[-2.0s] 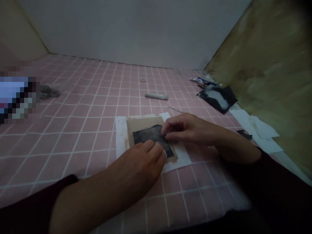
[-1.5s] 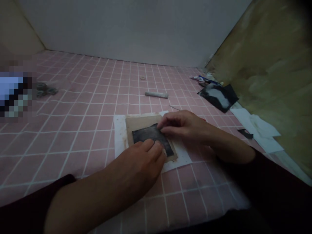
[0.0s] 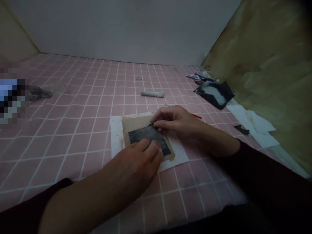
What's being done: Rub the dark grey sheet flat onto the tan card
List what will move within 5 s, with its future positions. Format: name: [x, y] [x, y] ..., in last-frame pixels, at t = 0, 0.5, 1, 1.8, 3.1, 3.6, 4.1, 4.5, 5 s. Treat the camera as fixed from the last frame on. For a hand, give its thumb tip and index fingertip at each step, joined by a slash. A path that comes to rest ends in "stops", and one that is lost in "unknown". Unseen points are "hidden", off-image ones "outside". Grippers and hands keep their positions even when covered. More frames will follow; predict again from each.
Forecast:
small dark ring: [153, 124] [157, 131] [161, 141] [155, 123] [159, 138] [156, 135] [154, 130] [157, 130] [160, 137]
right hand: [158, 127]/[156, 127] [159, 136]/[156, 133] [161, 143]/[155, 142] [159, 126]/[159, 126] [161, 138]/[158, 140] [160, 137]/[155, 136] [158, 133]/[155, 133] [160, 135]/[155, 133] [159, 136]/[158, 138]

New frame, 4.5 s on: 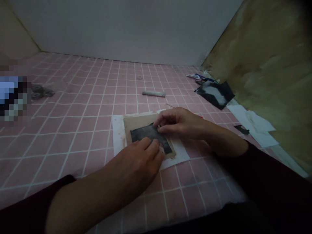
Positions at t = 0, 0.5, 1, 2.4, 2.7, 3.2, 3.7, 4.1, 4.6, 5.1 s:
small dark ring: [157, 128] [160, 135] [155, 123] [153, 122] [155, 122] [157, 128] [159, 121] [164, 118] [164, 115] [158, 121]
right hand: [161, 133]/[156, 131] [160, 134]/[159, 136] [158, 127]/[158, 128] [157, 124]/[157, 125] [157, 123]/[157, 125] [159, 130]/[157, 130] [159, 123]/[158, 123] [165, 120]/[158, 117] [166, 116]/[161, 110] [159, 119]/[155, 114]

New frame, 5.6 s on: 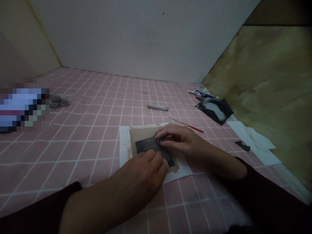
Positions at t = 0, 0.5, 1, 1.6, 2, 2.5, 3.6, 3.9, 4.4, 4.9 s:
small dark ring: [159, 141] [161, 140] [168, 152] [167, 156] [169, 158] hidden hidden hidden [170, 154] [170, 154]
left hand: [159, 172]/[164, 167] [158, 172]/[164, 166] [158, 171]/[163, 167] [152, 161]/[159, 166] [150, 161]/[155, 160] [151, 160]/[154, 161] [152, 160]/[153, 160] [152, 160]/[153, 161] [152, 161]/[155, 160] [152, 161]/[155, 160]
right hand: [163, 144]/[158, 140] [163, 142]/[161, 141] [171, 151]/[170, 152] [171, 157]/[168, 159] [170, 162]/[172, 168] [173, 165]/[171, 170] [172, 165]/[170, 171] [171, 165]/[165, 173] [174, 165]/[175, 170] [172, 164]/[172, 171]

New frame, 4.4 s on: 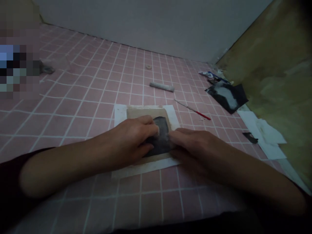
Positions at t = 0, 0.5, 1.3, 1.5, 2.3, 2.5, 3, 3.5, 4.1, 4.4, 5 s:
right hand: [174, 150]/[174, 156] [171, 150]/[170, 156] [167, 147]/[166, 152] [173, 146]/[173, 151] [168, 145]/[168, 149] [171, 148]/[172, 153] [174, 149]/[172, 152] [170, 154]/[167, 161] [172, 151]/[169, 157] [175, 152]/[170, 157] [170, 153]/[168, 159]

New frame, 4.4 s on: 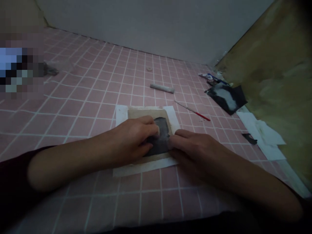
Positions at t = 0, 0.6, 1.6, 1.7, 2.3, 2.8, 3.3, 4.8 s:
right hand: [174, 151]/[170, 156] [170, 152]/[168, 158] [167, 149]/[165, 156] [166, 148]/[164, 154] [173, 148]/[170, 153] [170, 149]/[170, 154] [177, 150]/[172, 154] [171, 148]/[171, 152]

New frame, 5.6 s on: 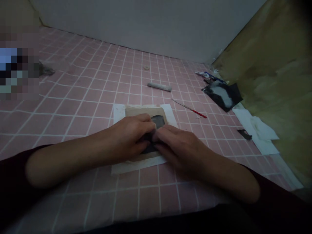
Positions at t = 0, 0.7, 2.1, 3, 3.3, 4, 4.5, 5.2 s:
right hand: [165, 144]/[163, 148] [166, 143]/[163, 147] [172, 149]/[169, 152] [166, 143]/[165, 148] [165, 143]/[160, 148] [163, 140]/[161, 145] [166, 139]/[164, 144] [166, 140]/[166, 145]

